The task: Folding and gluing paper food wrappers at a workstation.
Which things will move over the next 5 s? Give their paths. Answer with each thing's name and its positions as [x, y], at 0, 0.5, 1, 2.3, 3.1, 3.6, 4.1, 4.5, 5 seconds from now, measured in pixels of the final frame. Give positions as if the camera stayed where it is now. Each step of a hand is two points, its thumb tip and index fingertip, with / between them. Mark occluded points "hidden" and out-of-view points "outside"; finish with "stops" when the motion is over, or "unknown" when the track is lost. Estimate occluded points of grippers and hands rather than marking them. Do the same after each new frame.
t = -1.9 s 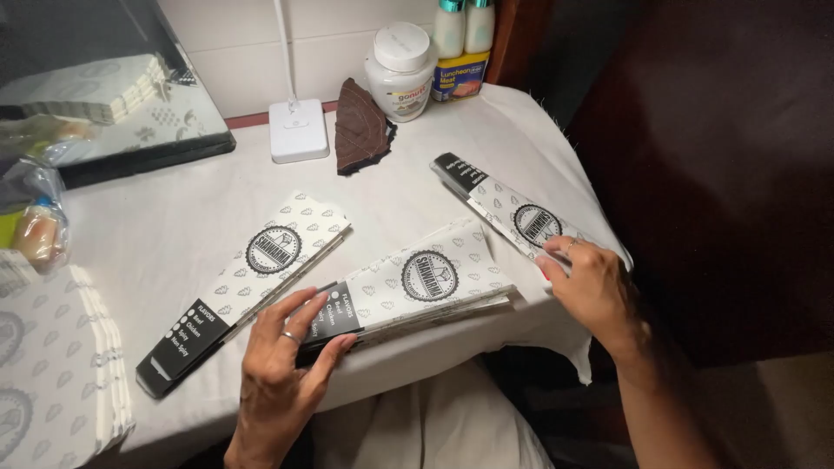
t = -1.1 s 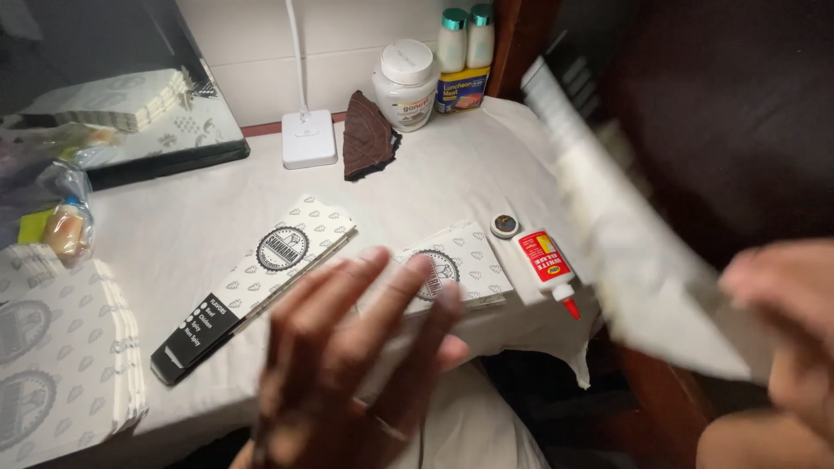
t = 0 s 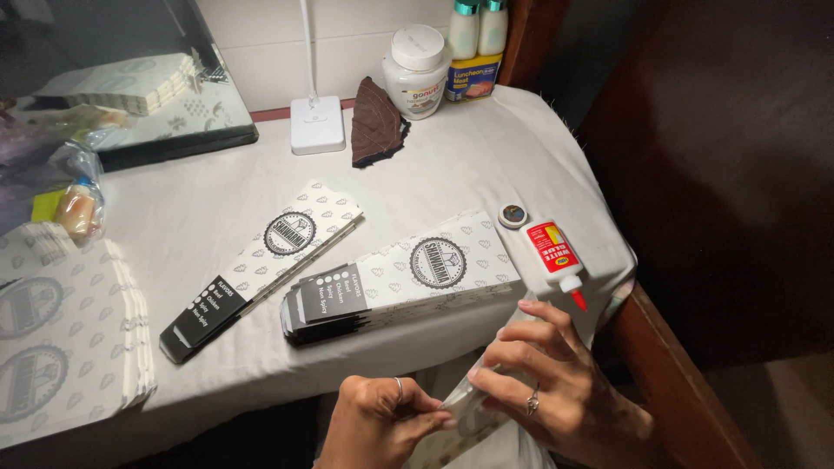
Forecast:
bundle of folded shawarma wrappers: [480, 404] [479, 393] [465, 401] hidden [473, 411] [493, 398] [530, 436] [472, 417] [465, 398]
folded shawarma wrapper: hidden hidden hidden [419, 251] [402, 267] [402, 267] hidden hidden hidden
folded shawarma wrapper: hidden hidden hidden hidden hidden [451, 268] [424, 255] [415, 255] [415, 255]
left hand: [456, 421]/[436, 416] [460, 420]/[445, 423] [437, 405]/[436, 406] [410, 270]/[400, 273] [437, 405]/[449, 405] [408, 260]/[393, 264] [384, 243]/[382, 256] [469, 397]/[451, 367] [454, 411]/[448, 408]
right hand: [481, 395]/[475, 375] [486, 388]/[496, 406] [490, 405]/[489, 412] unknown

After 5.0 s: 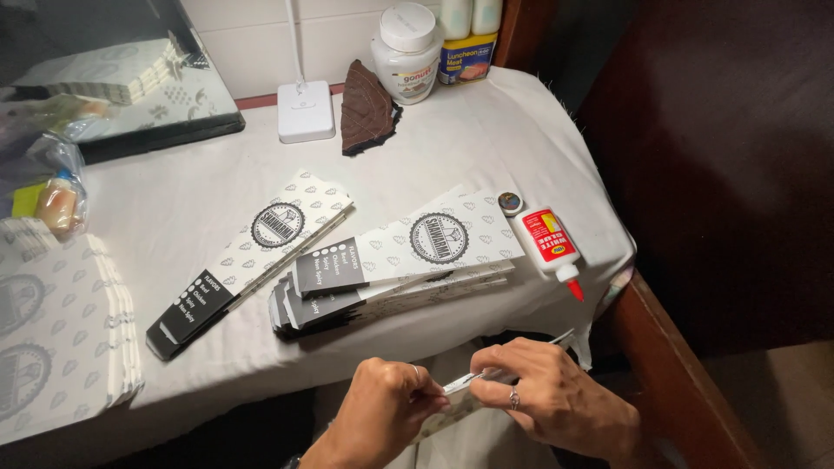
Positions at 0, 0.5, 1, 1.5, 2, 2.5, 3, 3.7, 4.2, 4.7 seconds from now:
bundle of folded shawarma wrappers: [459, 393] [453, 397] [522, 419] [459, 415] [459, 384] [452, 390] [454, 397] [453, 399] [472, 419] [525, 430]
folded shawarma wrapper: hidden hidden [414, 242] [400, 248] [387, 251] [387, 251] [387, 251] [387, 251] [387, 251] hidden
folded shawarma wrapper: hidden hidden hidden hidden hidden hidden hidden hidden [427, 304] [411, 246]
left hand: [449, 406]/[443, 403] [426, 349]/[425, 355] [375, 220]/[359, 239] [404, 274]/[368, 287] [454, 391]/[433, 402] [454, 399]/[440, 397] [443, 399]/[438, 401] [450, 412]/[438, 413] [402, 297]/[403, 271] [395, 232]/[386, 231]
right hand: [502, 380]/[492, 396] [504, 411]/[504, 409] [513, 420]/[531, 451] [491, 415]/[501, 427] [480, 376]/[488, 388] [464, 387]/[471, 375] [467, 389]/[458, 387] [454, 400]/[467, 387] outside/[490, 467] [493, 462]/outside

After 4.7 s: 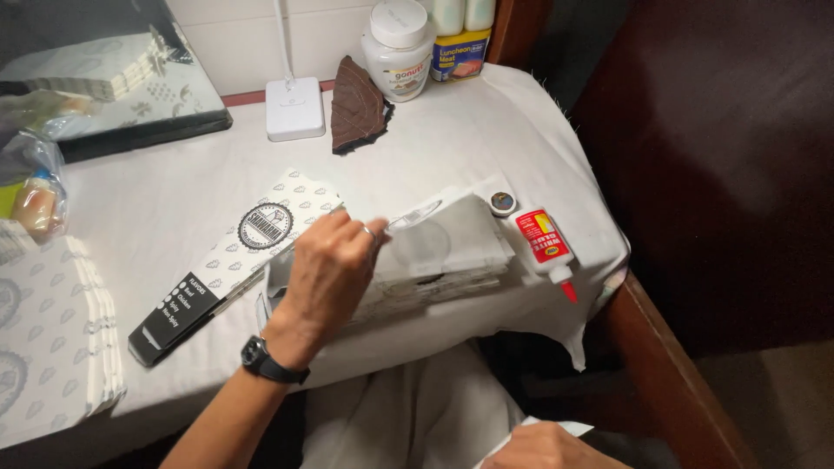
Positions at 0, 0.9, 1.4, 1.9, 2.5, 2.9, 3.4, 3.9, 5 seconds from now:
bundle of folded shawarma wrappers: [521, 436] [458, 397] [450, 408] [508, 453] [449, 403] [458, 395] [452, 404] [442, 391] [462, 404]
folded shawarma wrapper: [407, 248] [387, 243] [387, 243] hidden hidden hidden hidden hidden hidden
folded shawarma wrapper: hidden hidden hidden hidden hidden hidden hidden [423, 223] [390, 236]
left hand: [390, 233]/[380, 231] [443, 398]/[438, 402] [433, 375]/[431, 378] [387, 190]/[349, 219] [465, 376]/[414, 359] [446, 388]/[438, 392] [444, 391]/[439, 387] [393, 187]/[345, 215] [455, 400]/[425, 404]
right hand: [489, 468]/outside [473, 390]/[473, 383] [490, 416]/[494, 415] outside [487, 391]/[493, 401] [474, 385]/[475, 370] [485, 391]/[487, 395] [507, 447]/[496, 428] [475, 406]/[483, 394]

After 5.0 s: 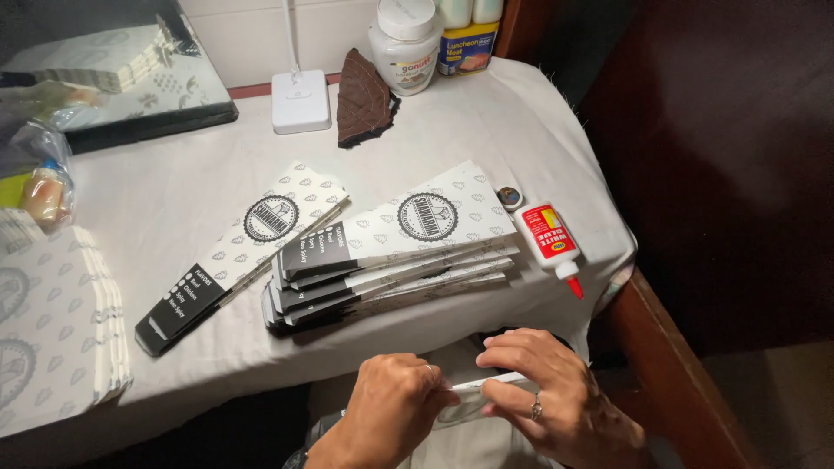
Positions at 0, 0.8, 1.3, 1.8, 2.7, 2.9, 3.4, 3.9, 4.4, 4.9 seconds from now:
bundle of folded shawarma wrappers: [467, 399] [465, 389] [478, 344] [385, 215] [390, 251] stops
folded shawarma wrapper: hidden [424, 252] [405, 223] hidden hidden hidden hidden hidden hidden hidden
left hand: [459, 395]/[429, 399] [396, 214]/[366, 236] [399, 235]/[378, 251] [341, 199]/[329, 173] [410, 319]/[374, 227] [412, 317]/[373, 227] [395, 316]/[374, 211] [360, 327]/[367, 211] [411, 298]/[379, 229] [352, 298]/[331, 251]
right hand: [480, 400]/[489, 389] [531, 464]/[506, 441] [609, 331]/[570, 297] [426, 219]/[412, 214] [391, 314]/[385, 284] [442, 304]/[441, 275] [456, 300]/[443, 208] [473, 306]/[386, 219] [415, 332]/[378, 228] [449, 269]/[444, 217]

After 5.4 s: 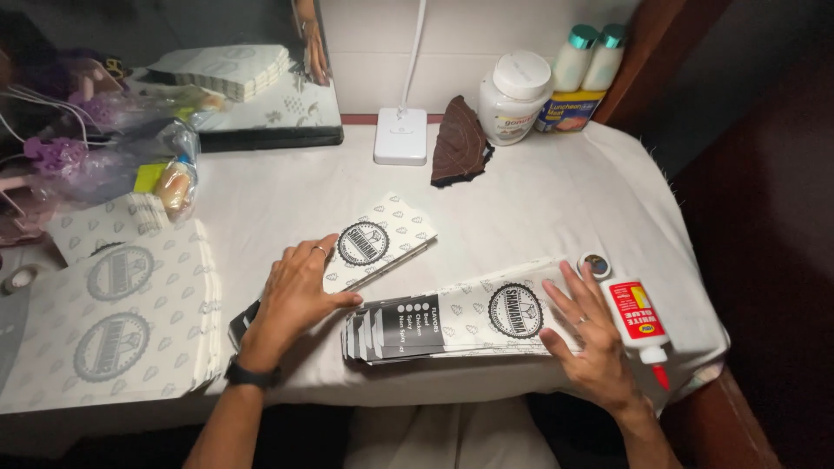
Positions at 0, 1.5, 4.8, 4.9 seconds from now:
bundle of folded shawarma wrappers: [334, 270] [548, 410] hidden outside
folded shawarma wrapper: hidden hidden [496, 439] [505, 414]
left hand: [361, 298]/[332, 235] [472, 380]/[460, 373] [436, 422]/[435, 421] [449, 374]/[441, 368]
right hand: [540, 333]/[546, 284] [604, 391]/[670, 371] unknown

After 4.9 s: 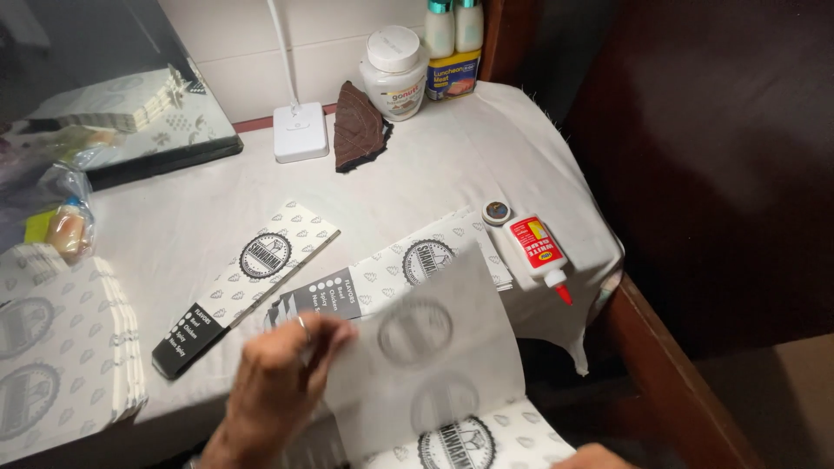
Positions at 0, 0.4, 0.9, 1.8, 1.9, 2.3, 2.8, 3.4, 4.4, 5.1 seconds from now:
bundle of folded shawarma wrappers: [469, 446] [474, 438] [480, 429] [465, 385] [468, 385] [459, 416] [514, 438] [471, 395] [482, 379] [460, 378]
folded shawarma wrapper: [404, 358] [415, 265] [398, 266] [398, 266] [398, 266] [398, 266] hidden hidden hidden hidden
folded shawarma wrapper: hidden hidden hidden hidden hidden [409, 325] [403, 262] [389, 268] stops
left hand: [351, 337]/[344, 334] [377, 241]/[371, 244] [437, 379]/[427, 368] [423, 424]/[406, 422] [425, 428]/[404, 425] [376, 306]/[368, 301] [411, 287]/[396, 271] [439, 409]/[426, 407] [438, 411]/[428, 405] [415, 409]/[426, 385]
right hand: [527, 466]/outside [527, 422]/[533, 446] [525, 393]/[528, 390] [513, 383]/[533, 355] [512, 385]/[532, 370] outside [559, 398]/[565, 394] [512, 367]/[528, 338] [515, 374]/[528, 370] [510, 351]/[522, 327]

